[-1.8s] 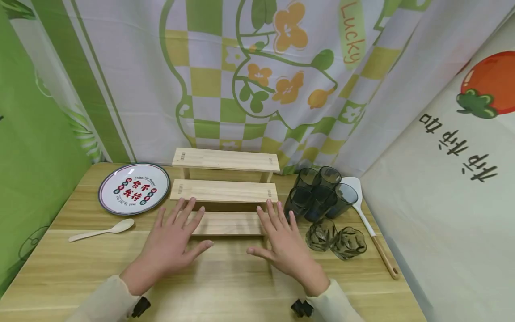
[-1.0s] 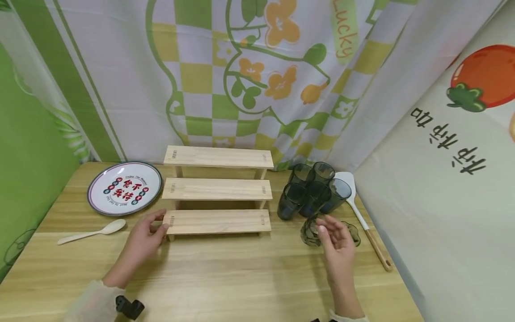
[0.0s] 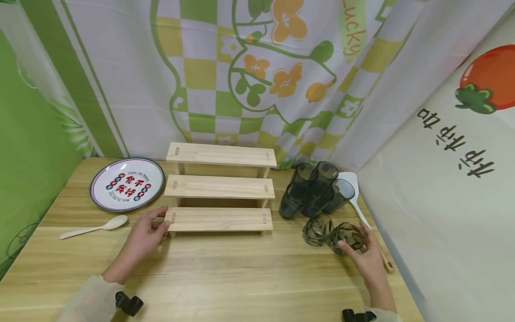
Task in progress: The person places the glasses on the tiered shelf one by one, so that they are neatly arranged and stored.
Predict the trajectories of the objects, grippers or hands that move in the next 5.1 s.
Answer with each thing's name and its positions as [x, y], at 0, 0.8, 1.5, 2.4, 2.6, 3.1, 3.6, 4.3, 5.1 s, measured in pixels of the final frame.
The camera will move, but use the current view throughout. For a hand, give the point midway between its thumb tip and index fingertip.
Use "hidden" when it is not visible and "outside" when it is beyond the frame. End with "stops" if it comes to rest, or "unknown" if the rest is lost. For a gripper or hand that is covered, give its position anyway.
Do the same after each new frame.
short faceted smoky glass: [346, 239] [347, 242] [355, 239] [212, 145] [194, 140] [187, 139] stops
right hand: [354, 229] [348, 233] [354, 227] [209, 137] [192, 132] [184, 133] [186, 132] [200, 134] [225, 139]

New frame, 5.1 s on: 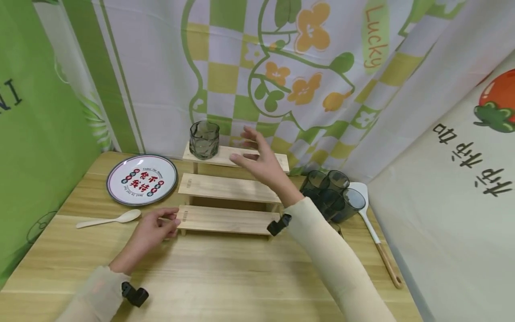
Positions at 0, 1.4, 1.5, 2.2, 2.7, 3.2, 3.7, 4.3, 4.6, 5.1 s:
short faceted smoky glass: hidden [326, 241] [325, 242] [326, 243] [326, 243] [328, 239] [310, 195] [271, 151] [265, 149] [265, 150]
right hand: [243, 141] [328, 231] [328, 232] [328, 234] [328, 234] [329, 229] [305, 186] [270, 141] [265, 140] [278, 141]

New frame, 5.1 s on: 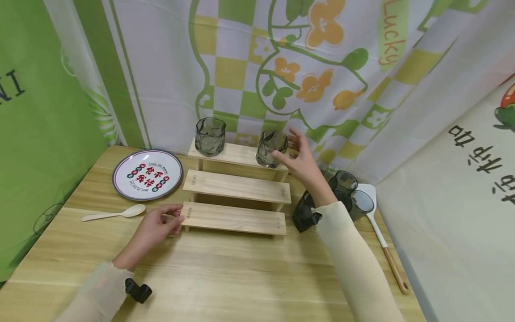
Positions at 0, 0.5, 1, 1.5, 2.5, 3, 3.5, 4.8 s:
tall blue-gray glass: [304, 215] [304, 215] [304, 215] [304, 215] [310, 213] [309, 211] [308, 212] [242, 174]
right hand: [286, 140] [326, 183] [317, 202] [316, 203] [313, 201] [310, 201] [310, 201] [242, 159]

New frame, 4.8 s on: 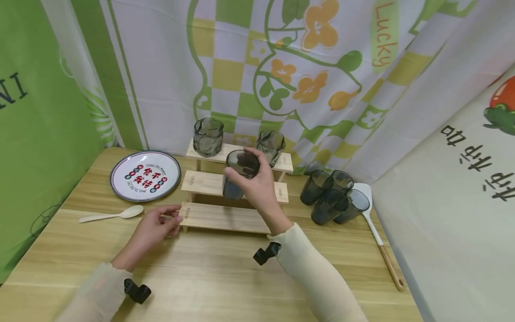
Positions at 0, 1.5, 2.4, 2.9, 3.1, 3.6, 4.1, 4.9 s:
tall blue-gray glass: [240, 174] [209, 164] stops
right hand: [240, 159] [215, 157] [325, 195] [343, 203] [341, 199] [335, 199] [329, 196] [328, 197]

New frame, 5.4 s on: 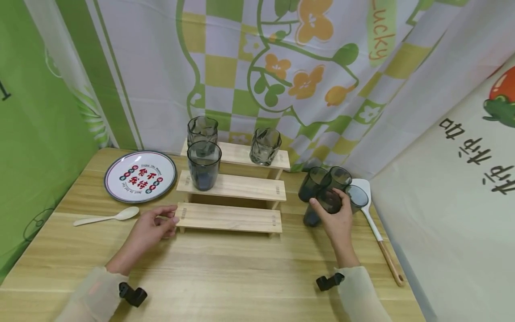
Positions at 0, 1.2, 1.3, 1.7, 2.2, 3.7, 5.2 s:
tall blue-gray glass: [323, 207] [266, 174] stops
tall blue-gray glass: [314, 182] [314, 182] [314, 182] [314, 182] [314, 182] [311, 186] [312, 205]
right hand: [325, 193] [268, 159] [265, 160] [267, 161] [269, 163] [322, 181] [314, 195]

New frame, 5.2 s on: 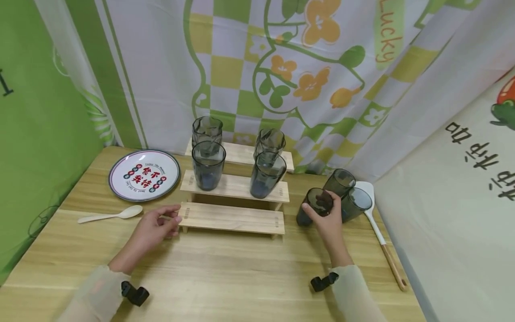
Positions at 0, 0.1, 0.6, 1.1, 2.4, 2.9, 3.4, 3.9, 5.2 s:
tall blue-gray glass: [315, 207] [315, 214] [248, 214] [201, 202] stops
tall blue-gray glass: [356, 203] [356, 203] [356, 203] [356, 203] [356, 203] [356, 203] [351, 205] [350, 209] [314, 218]
right hand: [317, 197] [316, 204] [248, 205] [199, 194] [270, 205] [366, 197] [360, 192] [360, 197] [317, 205]

